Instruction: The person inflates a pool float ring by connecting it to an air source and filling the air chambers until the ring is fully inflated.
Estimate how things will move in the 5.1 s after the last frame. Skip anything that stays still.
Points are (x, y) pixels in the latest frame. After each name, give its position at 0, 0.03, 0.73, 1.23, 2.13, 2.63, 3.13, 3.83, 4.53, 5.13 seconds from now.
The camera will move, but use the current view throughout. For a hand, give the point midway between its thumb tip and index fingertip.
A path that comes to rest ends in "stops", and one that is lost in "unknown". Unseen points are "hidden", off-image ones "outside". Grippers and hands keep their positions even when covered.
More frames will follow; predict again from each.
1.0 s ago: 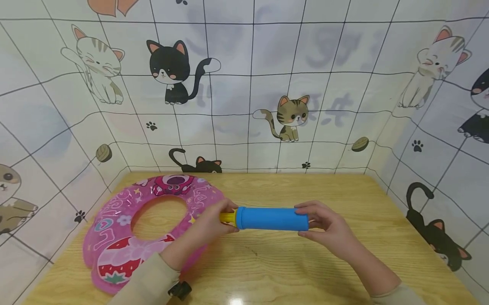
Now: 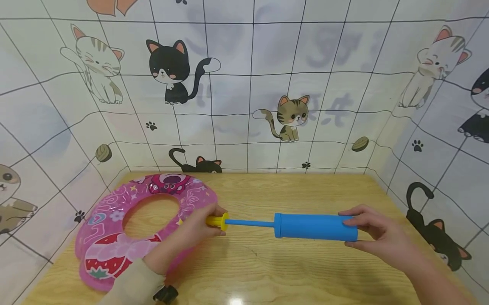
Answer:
blue hand air pump with yellow nozzle: (300, 226) (297, 226) (266, 224) (270, 225) (284, 221) (265, 220) (292, 220) (288, 222) (266, 223) (297, 217)
pink inflatable pool ring: (147, 230) (147, 231) (152, 232) (154, 233) (150, 231) (158, 233) (156, 230) (154, 228) (162, 230) (152, 228)
left hand: (229, 224) (230, 224) (242, 224) (239, 226) (237, 220) (249, 222) (242, 221) (239, 227) (252, 230) (235, 222)
right hand: (348, 235) (346, 235) (309, 232) (317, 236) (329, 227) (308, 225) (341, 227) (336, 228) (309, 225) (345, 219)

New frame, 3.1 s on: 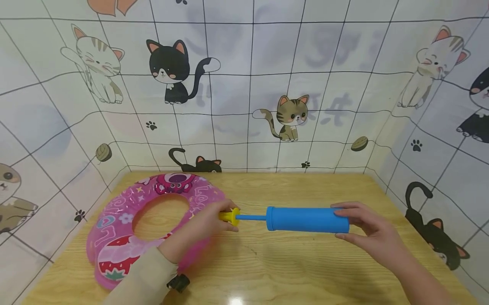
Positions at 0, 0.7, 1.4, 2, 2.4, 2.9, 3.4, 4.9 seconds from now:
blue hand air pump with yellow nozzle: (292, 219) (288, 222) (266, 223) (297, 216) (297, 219) (268, 221) (263, 217) (256, 217)
left hand: (241, 220) (239, 227) (252, 229) (235, 221) (235, 225) (245, 228) (241, 223) (242, 221)
right hand: (340, 226) (335, 227) (309, 224) (345, 218) (347, 218) (309, 220) (309, 217) (297, 219)

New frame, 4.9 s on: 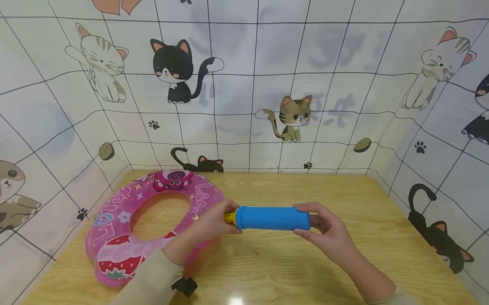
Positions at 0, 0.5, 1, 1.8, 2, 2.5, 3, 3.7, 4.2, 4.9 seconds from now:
blue hand air pump with yellow nozzle: (258, 218) (291, 219) (307, 221) (255, 218) (264, 215) (315, 217) (284, 220) (258, 222) (305, 220) (279, 221)
right hand: (300, 220) (339, 222) (358, 221) (295, 213) (305, 212) (365, 216) (327, 217) (301, 221) (356, 222) (322, 221)

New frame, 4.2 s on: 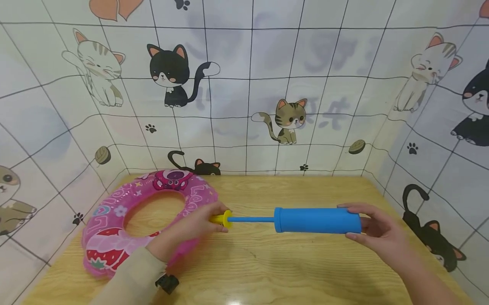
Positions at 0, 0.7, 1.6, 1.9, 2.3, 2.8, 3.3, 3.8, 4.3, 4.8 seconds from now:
blue hand air pump with yellow nozzle: (301, 220) (275, 222) (268, 225) (286, 225) (312, 225) (287, 222) (259, 223) (271, 224) (302, 224) (297, 230)
right hand: (350, 222) (317, 222) (309, 224) (331, 225) (362, 225) (330, 221) (300, 221) (314, 222) (350, 228) (349, 231)

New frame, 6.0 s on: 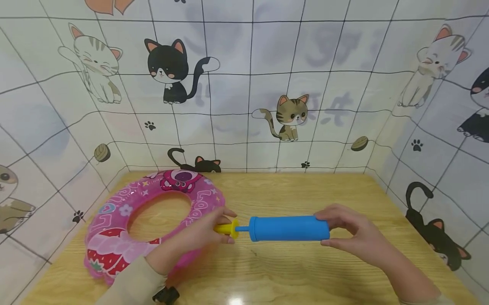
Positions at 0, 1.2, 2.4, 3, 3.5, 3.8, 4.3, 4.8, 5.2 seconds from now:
blue hand air pump with yellow nozzle: (274, 229) (287, 229) (279, 223) (307, 225) (280, 223) (265, 221) (254, 222) (280, 226) (306, 226)
pink inflatable pool ring: (154, 225) (150, 223) (150, 222) (147, 218) (151, 218) stops
left hand: (238, 228) (234, 225) (235, 224) (229, 223) (233, 222) (236, 221) (237, 224) stops
right hand: (323, 231) (335, 231) (327, 226) (364, 231) (328, 226) (309, 224) (297, 225) (330, 231) (361, 232)

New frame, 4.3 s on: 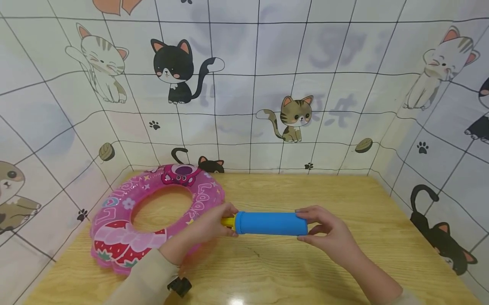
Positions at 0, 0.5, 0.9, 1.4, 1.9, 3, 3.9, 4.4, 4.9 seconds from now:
blue hand air pump with yellow nozzle: (258, 223) (284, 227) (311, 228) (305, 229) (272, 225) (277, 227) (314, 228) (284, 226) (271, 225)
right hand: (301, 226) (335, 233) (366, 234) (357, 232) (318, 230) (325, 230) (364, 230) (328, 227) (315, 227)

